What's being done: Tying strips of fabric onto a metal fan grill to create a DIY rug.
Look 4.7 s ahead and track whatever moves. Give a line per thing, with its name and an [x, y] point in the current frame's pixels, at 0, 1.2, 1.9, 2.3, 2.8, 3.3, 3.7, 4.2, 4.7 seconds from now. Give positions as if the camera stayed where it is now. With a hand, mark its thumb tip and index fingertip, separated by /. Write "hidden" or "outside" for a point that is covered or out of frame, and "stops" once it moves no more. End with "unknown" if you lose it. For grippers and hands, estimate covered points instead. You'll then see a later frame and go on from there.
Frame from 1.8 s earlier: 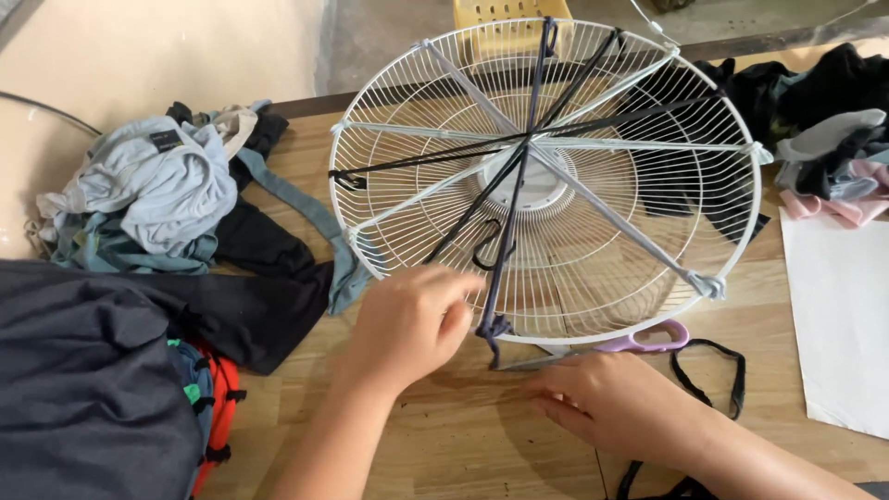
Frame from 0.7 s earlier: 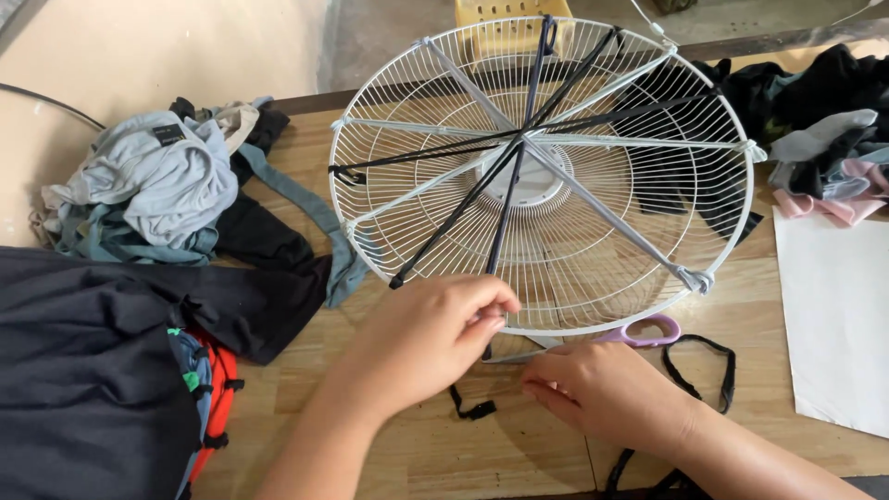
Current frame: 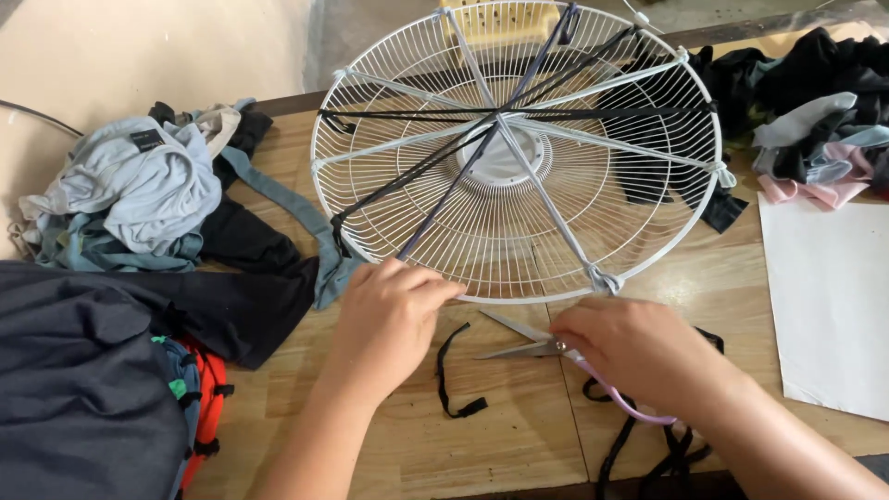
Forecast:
purple-handled scissors: [567, 349] [554, 313] [538, 309] stops
long black fabric strip: [667, 437] [667, 437] [611, 379] [611, 330] [574, 339] [476, 257] [552, 342] [450, 270] [574, 284]
left hand: [435, 302]/[458, 290] [522, 358]/[537, 339] [572, 381]/[572, 318] [512, 324]/[526, 317] [581, 388]/[583, 313] [291, 246]/[287, 242] [571, 375]/[581, 306] [287, 245]/[302, 259] [353, 245]/[311, 212]
right hand: [564, 346]/[551, 326] [620, 346]/[610, 322] [619, 374]/[620, 364] [608, 289]/[594, 278] [595, 329]/[552, 301] [648, 251]/[637, 245] [587, 339]/[555, 313] [616, 291]/[594, 276] [641, 277]/[628, 268]

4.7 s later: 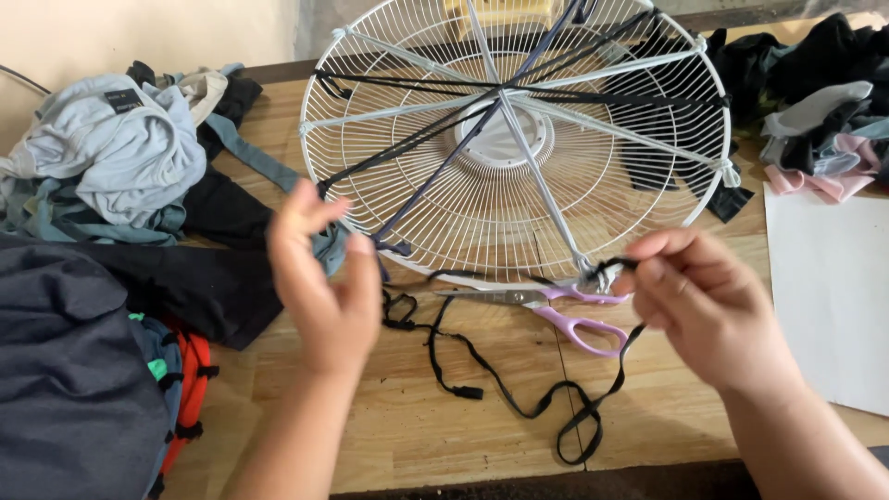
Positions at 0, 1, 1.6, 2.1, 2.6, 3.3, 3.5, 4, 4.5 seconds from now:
long black fabric strip: [583, 275] [548, 297] [552, 329] [563, 326] [493, 374] [483, 377] [483, 377] [490, 385] [498, 386]
left hand: [355, 225]/[311, 188] [524, 324]/[531, 316] [542, 327]/[546, 312] [564, 338]/[575, 343] [486, 306]/[499, 311] [476, 300]/[491, 306] [480, 301]/[496, 308] [490, 298]/[504, 304] [485, 296]/[486, 305]
right hand: [654, 270]/[641, 260] [635, 277]/[614, 259] [565, 346]/[565, 331] [566, 334]/[563, 319] [607, 285]/[604, 268] [512, 279]/[489, 247] [516, 274]/[497, 248] [541, 240]/[515, 226] [504, 282]/[490, 263]

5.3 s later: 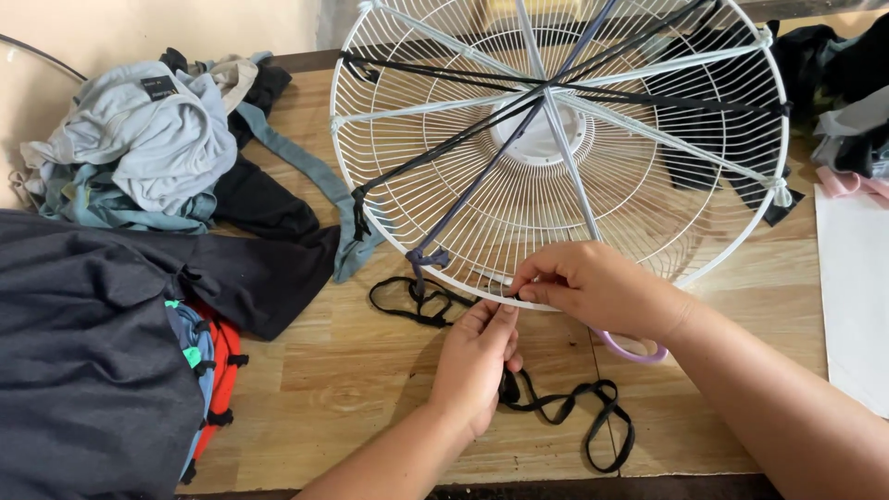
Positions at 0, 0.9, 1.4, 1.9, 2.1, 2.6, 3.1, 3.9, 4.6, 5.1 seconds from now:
long black fabric strip: [525, 392] [523, 393] [523, 393] [525, 392] [525, 393] [522, 390] [529, 271] [510, 308] [498, 307] [497, 323]
left hand: [509, 304]/[516, 316] [516, 307]/[525, 309] [513, 312]/[527, 319] [509, 313]/[516, 313] [514, 312]/[515, 315] [517, 312]/[503, 309] [502, 312]/[523, 330] [515, 325]/[518, 284] [518, 323]/[519, 326] [522, 337]/[503, 336]
right hand: [522, 293]/[511, 285] [528, 283]/[517, 273] [527, 290]/[514, 277] [525, 298]/[514, 283] [529, 302]/[510, 288] [526, 305]/[502, 285] [565, 235]/[555, 232] [548, 331]/[535, 326] [530, 319]/[502, 301] [532, 332]/[521, 321]

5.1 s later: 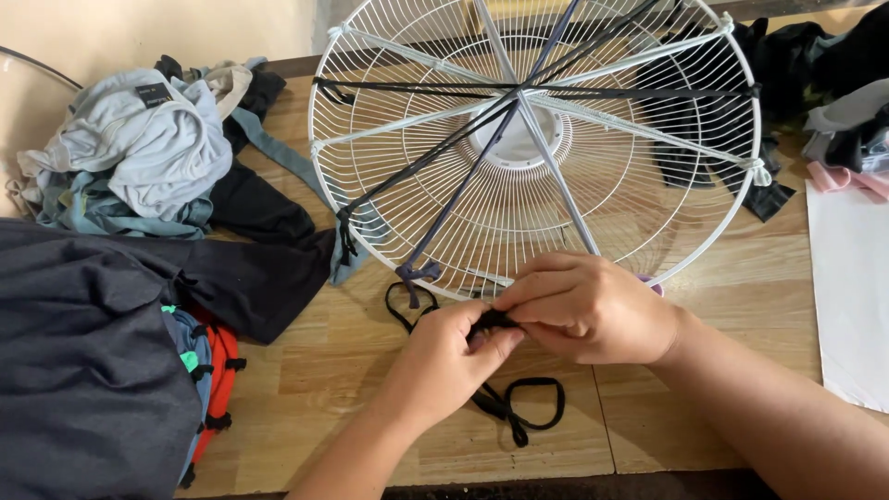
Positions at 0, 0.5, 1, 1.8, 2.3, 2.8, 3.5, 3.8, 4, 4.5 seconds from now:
white metal fan grill: [535, 136] [531, 131] [538, 133] [525, 135] [521, 133] [517, 144] [539, 143] [533, 205] [529, 221] [507, 235]
long black fabric strip: [493, 322] [495, 311] [499, 291] [522, 299] [506, 327] [488, 262] [582, 212] [622, 272] [621, 262] [631, 246]
left hand: [519, 335]/[500, 335] [505, 319]/[506, 310] [489, 303]/[500, 292] [509, 349]/[507, 340] [488, 345]/[504, 346] [430, 240]/[466, 253] [451, 240]/[439, 256] [479, 345]/[460, 346] [490, 346]/[481, 347] [508, 358]/[529, 371]
right hand: [528, 331]/[517, 319] [522, 306]/[518, 290] [527, 294]/[518, 280] [550, 230]/[559, 232] [542, 295]/[541, 274] [537, 361]/[487, 310] [567, 329]/[546, 288] [661, 394]/[617, 378] [696, 391]/[686, 376] [666, 418]/[656, 392]

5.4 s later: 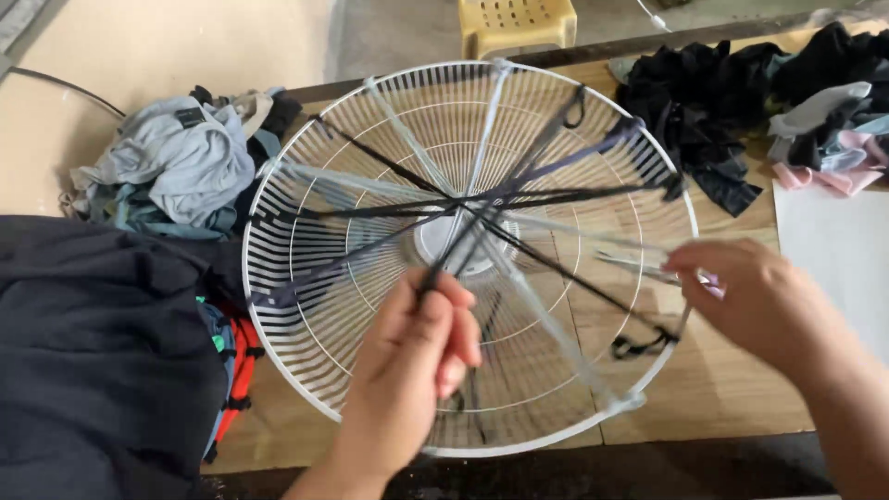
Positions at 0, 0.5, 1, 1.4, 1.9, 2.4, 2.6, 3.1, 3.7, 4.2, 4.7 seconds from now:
white metal fan grill: [469, 254] [462, 286] [488, 219] [484, 169] stops
purple-handled scissors: [681, 276] [681, 276] [681, 276] [681, 276] [676, 285] [687, 319] [702, 361] [612, 325] [611, 344] [610, 342] [589, 321]
long black fabric strip: [503, 192] [487, 250] [461, 181] [475, 183] [473, 179] [466, 169] [466, 166] [469, 177] [472, 172] stops
left hand: [438, 301]/[464, 304] [534, 427]/[541, 432] [467, 307]/[495, 314] [511, 327]/[526, 334] [484, 315]/[506, 287] [460, 299]/[455, 232] [460, 288]/[454, 232] [503, 334]/[492, 252] [503, 336]/[483, 294] [501, 323]/[512, 303] [504, 326]/[516, 286]
right hand: [668, 273]/[668, 262] [589, 422]/[568, 354] [618, 338]/[586, 334] [665, 279]/[690, 235] [720, 329]/[718, 310] [722, 355]/[738, 332] [761, 397]/[756, 383] [644, 359]/[641, 326] [660, 383]/[660, 365] [656, 387]/[637, 365] [609, 352]/[600, 329]

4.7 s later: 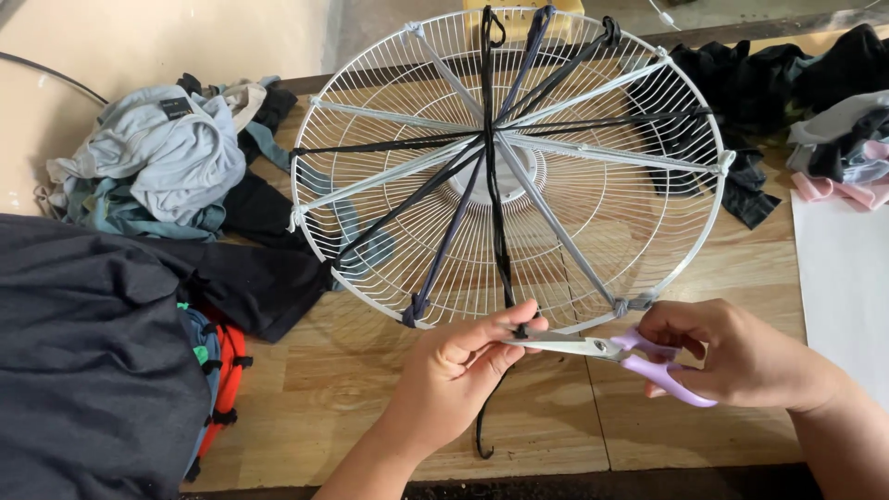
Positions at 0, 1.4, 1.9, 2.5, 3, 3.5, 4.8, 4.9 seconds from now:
white metal fan grill: [507, 172] [565, 316] [556, 291] [556, 291] [556, 291] [556, 291] [535, 220] [537, 220]
purple-handled scissors: [621, 353] [744, 371] stops
long black fabric strip: [492, 178] [548, 317] [559, 306] [542, 290] [515, 290] [526, 284] [514, 234] [514, 235]
left hand: [521, 350]/[535, 308] outside outside [566, 494]/[553, 469] [510, 476]/[499, 477] outside [519, 454]/[515, 405] [523, 454]/[513, 396]
right hand: [631, 377]/[619, 350] [838, 411]/[834, 389] outside outside [624, 413]/[618, 389] [573, 449]/[563, 427] [563, 408]/[545, 387] [561, 412]/[541, 392]

